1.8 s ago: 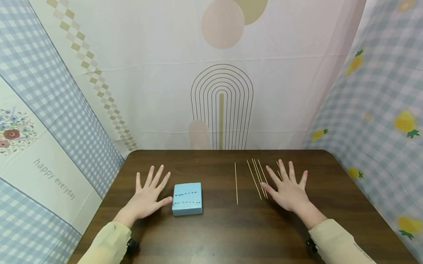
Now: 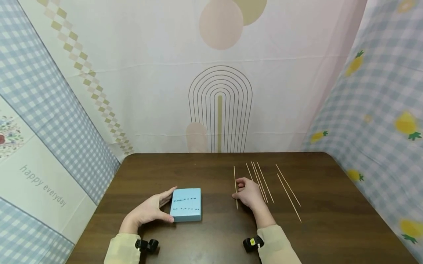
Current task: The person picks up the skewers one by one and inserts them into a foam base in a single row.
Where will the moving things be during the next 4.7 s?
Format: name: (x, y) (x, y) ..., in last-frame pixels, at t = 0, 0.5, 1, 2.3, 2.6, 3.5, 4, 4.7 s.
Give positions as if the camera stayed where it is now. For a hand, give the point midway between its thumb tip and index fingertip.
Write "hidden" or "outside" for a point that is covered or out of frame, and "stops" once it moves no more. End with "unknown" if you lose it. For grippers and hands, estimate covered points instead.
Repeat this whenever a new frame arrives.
thin wooden skewer: (235, 188) (233, 188) (234, 189) (224, 178) (209, 175) (181, 178) (178, 182) (176, 186)
right hand: (236, 188) (238, 188) (239, 188) (226, 184) (208, 186) (179, 192) (176, 194) (175, 198)

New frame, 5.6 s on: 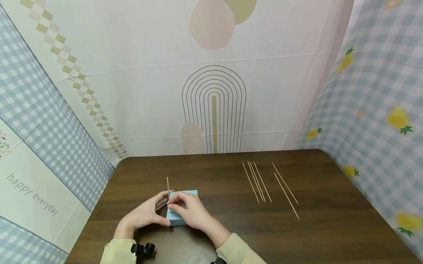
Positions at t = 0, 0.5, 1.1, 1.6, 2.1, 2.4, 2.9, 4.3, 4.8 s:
right hand: (170, 205) (170, 208) (169, 208) (169, 207) (170, 207) (181, 195) (233, 174) (251, 180) (250, 184)

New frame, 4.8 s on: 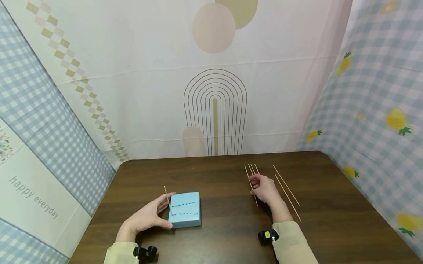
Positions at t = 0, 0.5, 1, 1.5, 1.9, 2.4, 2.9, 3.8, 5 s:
thin wooden skewer: (251, 186) (249, 186) (249, 183) (245, 177) (246, 174) (245, 166) (233, 163) (187, 177) (178, 195)
right hand: (251, 185) (252, 186) (251, 183) (247, 176) (247, 172) (246, 168) (230, 173) (183, 193) (176, 206)

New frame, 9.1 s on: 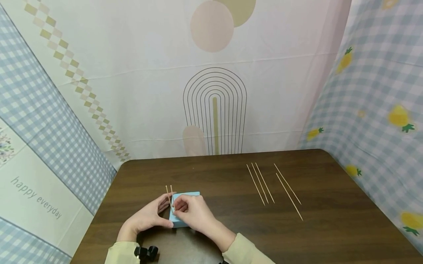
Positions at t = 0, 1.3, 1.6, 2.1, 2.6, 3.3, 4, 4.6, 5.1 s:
right hand: (175, 210) (213, 191) (236, 186) (260, 178) (257, 183) (257, 186) (256, 187) stops

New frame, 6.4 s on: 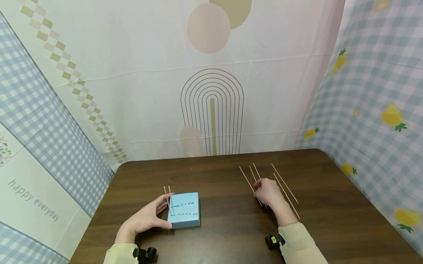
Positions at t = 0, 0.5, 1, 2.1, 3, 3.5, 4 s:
thin wooden skewer: (251, 186) (253, 187) (249, 188) (214, 175) (186, 187) (179, 198) (177, 200)
right hand: (257, 190) (255, 190) (255, 190) (209, 185) (182, 198) (179, 206) (178, 209)

